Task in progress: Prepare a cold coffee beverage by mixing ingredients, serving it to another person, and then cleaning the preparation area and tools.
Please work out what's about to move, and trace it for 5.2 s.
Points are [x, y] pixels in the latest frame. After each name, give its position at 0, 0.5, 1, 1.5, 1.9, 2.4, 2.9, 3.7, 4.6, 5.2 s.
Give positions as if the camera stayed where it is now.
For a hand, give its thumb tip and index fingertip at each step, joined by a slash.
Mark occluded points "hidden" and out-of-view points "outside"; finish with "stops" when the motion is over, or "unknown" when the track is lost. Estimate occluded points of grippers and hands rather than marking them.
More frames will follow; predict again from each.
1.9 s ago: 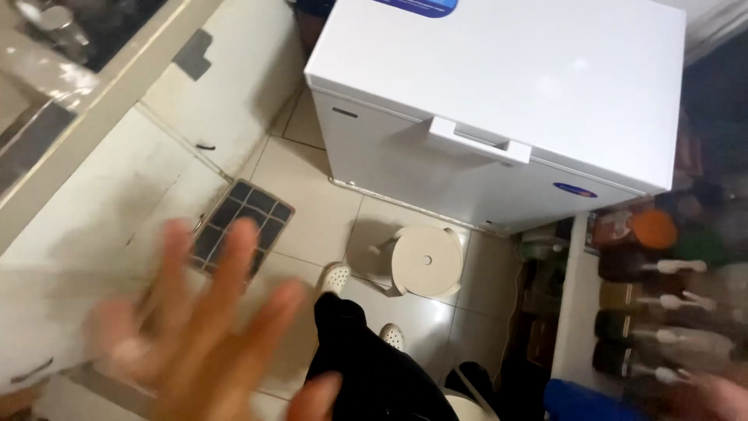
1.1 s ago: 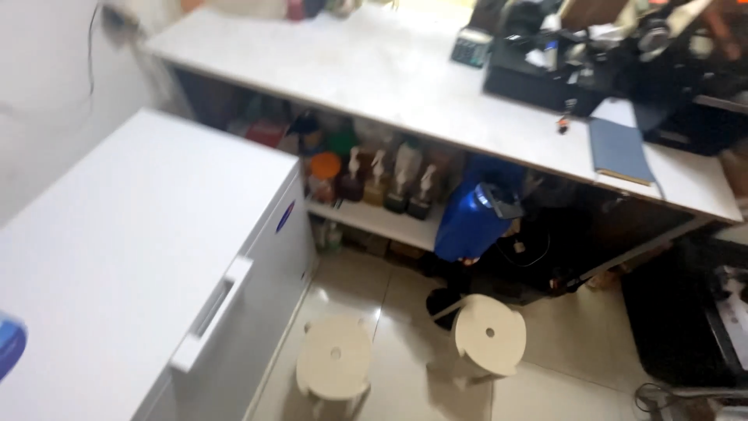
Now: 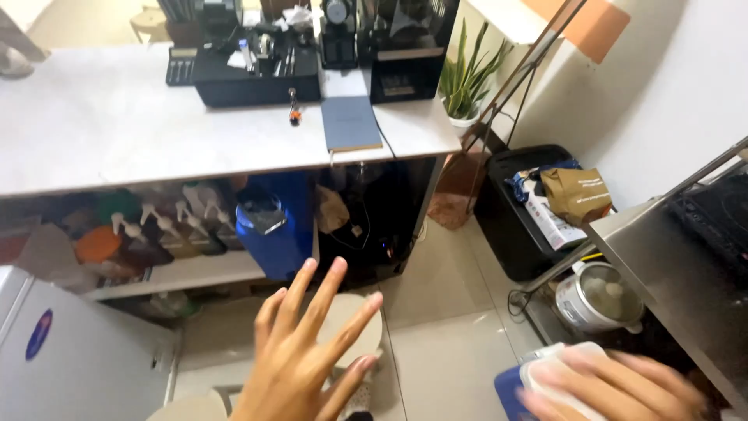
left hand: [370, 358]/[377, 306] [441, 350]/[439, 280] [424, 397]/[427, 325] outside/[464, 365] outside unknown
right hand: [537, 393]/[552, 355] [461, 361]/[479, 302] [463, 420]/[469, 353] outside/[475, 403] outside unknown

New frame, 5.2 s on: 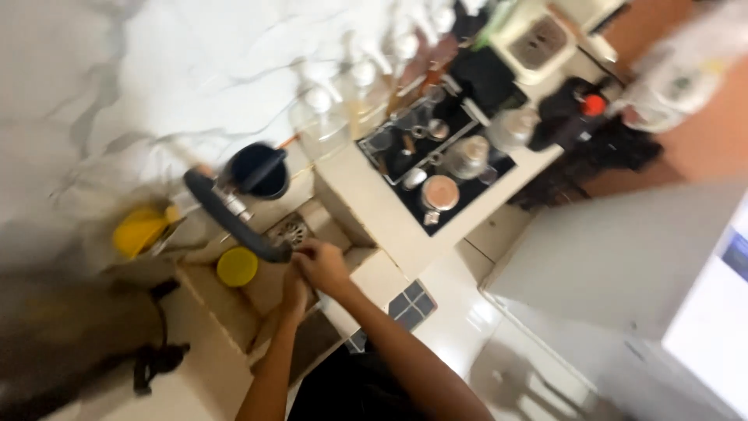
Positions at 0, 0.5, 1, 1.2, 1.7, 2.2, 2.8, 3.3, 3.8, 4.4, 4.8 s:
dark grey cleaning cloth: hidden hidden hidden hidden hidden [293, 275] [287, 272] [272, 291] [285, 289] [259, 308] [249, 277]
right hand: [298, 258]/[300, 252] [303, 259]/[305, 250] [327, 244]/[332, 235] [274, 253]/[277, 244] [279, 262]/[276, 275] [294, 238]/[300, 252] [314, 235]/[306, 248] [281, 250]/[276, 260] [310, 241]/[304, 255] [269, 261]/[251, 277] [244, 277]/[239, 278]

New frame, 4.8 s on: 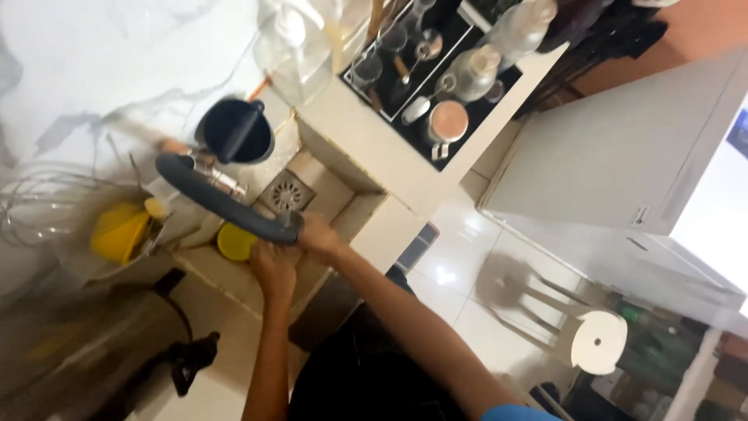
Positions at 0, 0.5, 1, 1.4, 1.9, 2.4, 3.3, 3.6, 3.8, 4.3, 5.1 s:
dark grey cleaning cloth: [292, 227] hidden hidden hidden [413, 181] [357, 117] [476, 171] [512, 113] [518, 97] [444, 197] [375, 270]
left hand: [277, 239]/[274, 237] [308, 249]/[302, 237] [273, 220]/[263, 206] [246, 216]/[242, 199] [266, 229]/[254, 208] [273, 255]/[263, 238] [335, 245]/[327, 235] [380, 234]/[368, 224] [404, 229]/[390, 217] [402, 237]/[392, 220] [335, 298]/[324, 283]
right hand: [286, 227]/[282, 229] [281, 242]/[279, 230] [321, 202]/[311, 227] [325, 207]/[321, 231] [400, 217]/[410, 186] [340, 143]/[346, 115] [476, 180]/[485, 156] [514, 123]/[528, 98] [519, 107]/[523, 85] [444, 203]/[449, 174] [379, 282]/[380, 248]

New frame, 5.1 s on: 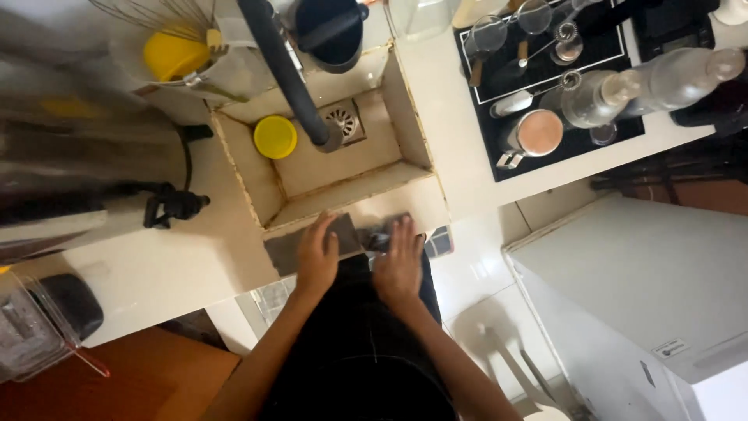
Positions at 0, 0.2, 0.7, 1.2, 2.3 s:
dark grey cleaning cloth: [383, 236] [389, 222] [444, 197] [453, 201] [478, 202]
left hand: [332, 236]/[332, 216] [345, 249]/[333, 217] [353, 258]/[339, 221] [356, 260]/[341, 223] [411, 240]/[406, 200]
right hand: [380, 249]/[402, 220] [375, 226]/[402, 203] [424, 200]/[459, 183] [427, 205]/[462, 185] [463, 218]/[484, 193]

